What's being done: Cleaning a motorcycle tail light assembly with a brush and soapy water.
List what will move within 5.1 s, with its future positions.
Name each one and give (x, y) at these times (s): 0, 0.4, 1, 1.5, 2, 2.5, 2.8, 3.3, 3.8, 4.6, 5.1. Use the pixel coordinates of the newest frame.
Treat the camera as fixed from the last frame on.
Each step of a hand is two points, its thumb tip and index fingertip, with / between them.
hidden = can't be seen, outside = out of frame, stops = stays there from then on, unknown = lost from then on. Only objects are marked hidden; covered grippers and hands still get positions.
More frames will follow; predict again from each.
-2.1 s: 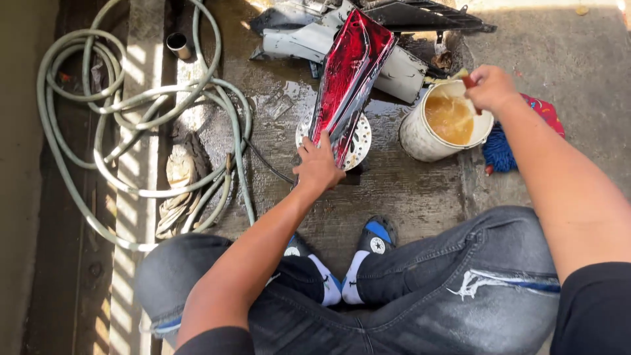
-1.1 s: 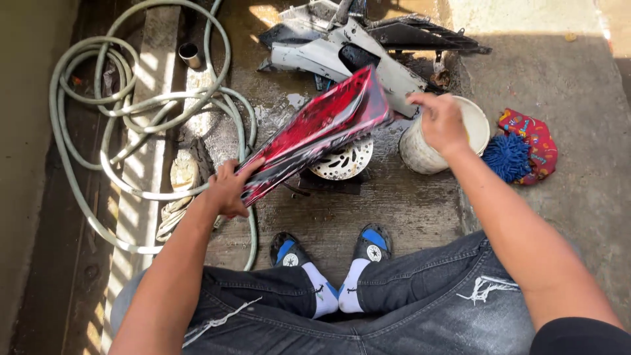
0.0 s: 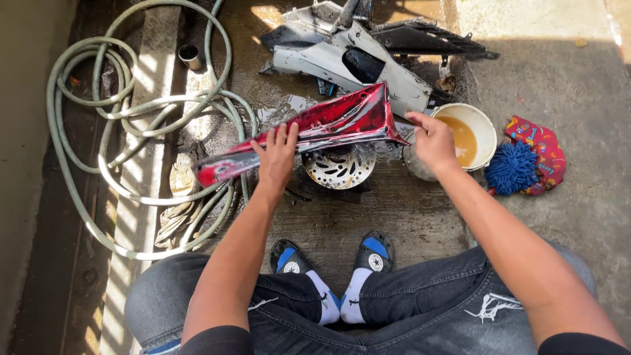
red tail light assembly: (311, 130) (299, 153) (290, 156) (288, 158) (290, 159) (291, 157) (287, 157) (290, 159) (291, 160) (287, 156) (286, 157)
small red-handled brush: (414, 128) (360, 159) hidden hidden (361, 135) (362, 129) hidden hidden hidden hidden hidden
left hand: (286, 148)/(296, 126) (260, 174)/(278, 146) (350, 185)/(338, 131) (352, 185)/(329, 133) (349, 181)/(335, 134) (349, 178)/(344, 140) (344, 178)/(343, 144) stops
right hand: (415, 133)/(399, 118) (374, 162)/(354, 153) (369, 173)/(347, 159) (374, 160)/(354, 147) (376, 143)/(358, 127) (380, 136)/(361, 120) (378, 162)/(357, 147) (374, 161)/(354, 147) (370, 163)/(350, 149) (367, 179)/(345, 165) (360, 187)/(346, 169)

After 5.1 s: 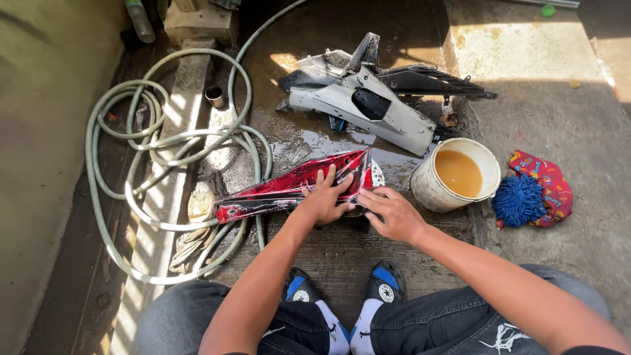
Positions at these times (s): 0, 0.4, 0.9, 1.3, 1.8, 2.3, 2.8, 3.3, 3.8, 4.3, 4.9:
right hand: (370, 216)/(357, 199) (368, 208)/(359, 202) (366, 204)/(356, 199) (370, 206)/(360, 202) (375, 207)/(366, 204) (366, 203)/(358, 198) (368, 191)/(359, 187) (374, 184)/(366, 181) (372, 171)/(366, 168) (374, 159)/(369, 158) (372, 157)/(367, 158)

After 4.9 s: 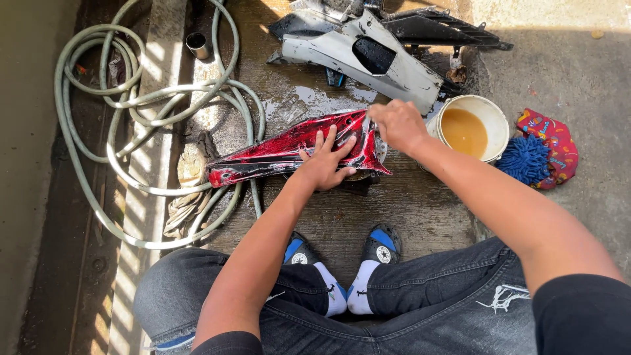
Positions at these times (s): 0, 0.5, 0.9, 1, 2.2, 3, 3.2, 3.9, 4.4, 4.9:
small red-handled brush: (370, 120) (370, 123) (369, 124) (368, 122) (371, 130) (371, 129) (369, 123) (468, 100) (474, 113) (478, 147)
right hand: (377, 117)/(371, 118) (371, 128)/(361, 127) (373, 133)/(362, 131) (373, 128)/(366, 126) (379, 133)/(368, 133) (376, 131)/(364, 131) (375, 126)/(364, 123) (458, 109)/(454, 98) (474, 120)/(470, 116) (473, 127)/(468, 126)

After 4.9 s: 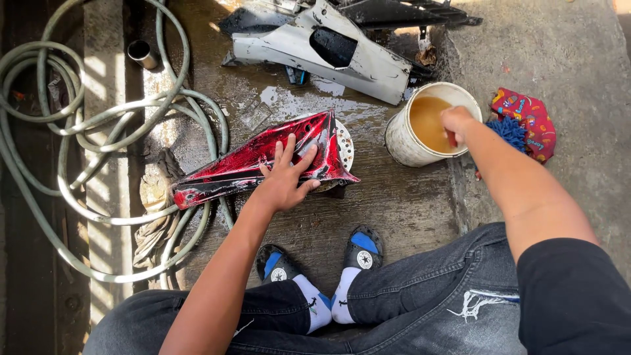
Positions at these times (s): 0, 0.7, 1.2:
small red-handled brush: (452, 137) (359, 130) (349, 119)
right hand: (445, 117)/(440, 116) (344, 113)/(327, 108) (351, 127)/(346, 122)

